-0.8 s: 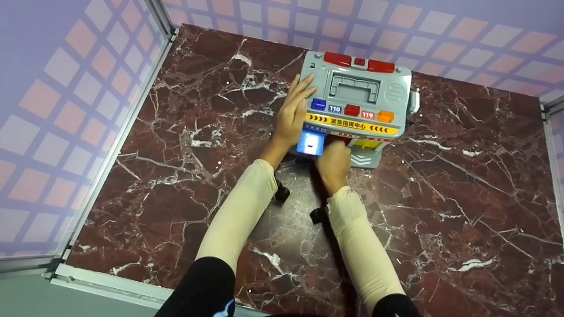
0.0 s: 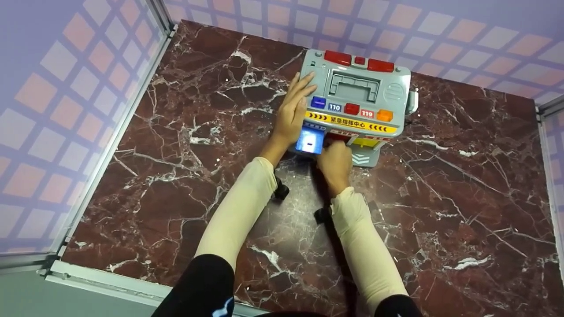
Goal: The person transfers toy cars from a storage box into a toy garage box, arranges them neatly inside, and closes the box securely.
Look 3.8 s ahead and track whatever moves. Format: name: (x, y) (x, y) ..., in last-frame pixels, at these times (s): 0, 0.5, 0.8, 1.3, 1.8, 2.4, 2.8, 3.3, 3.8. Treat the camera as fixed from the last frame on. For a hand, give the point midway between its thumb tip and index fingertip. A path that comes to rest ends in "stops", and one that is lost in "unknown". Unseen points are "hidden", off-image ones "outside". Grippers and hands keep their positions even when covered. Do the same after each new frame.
right hand: (319, 146) (326, 140) (319, 145) (322, 120) (315, 117) (318, 114) (319, 111) (323, 108) (323, 107)

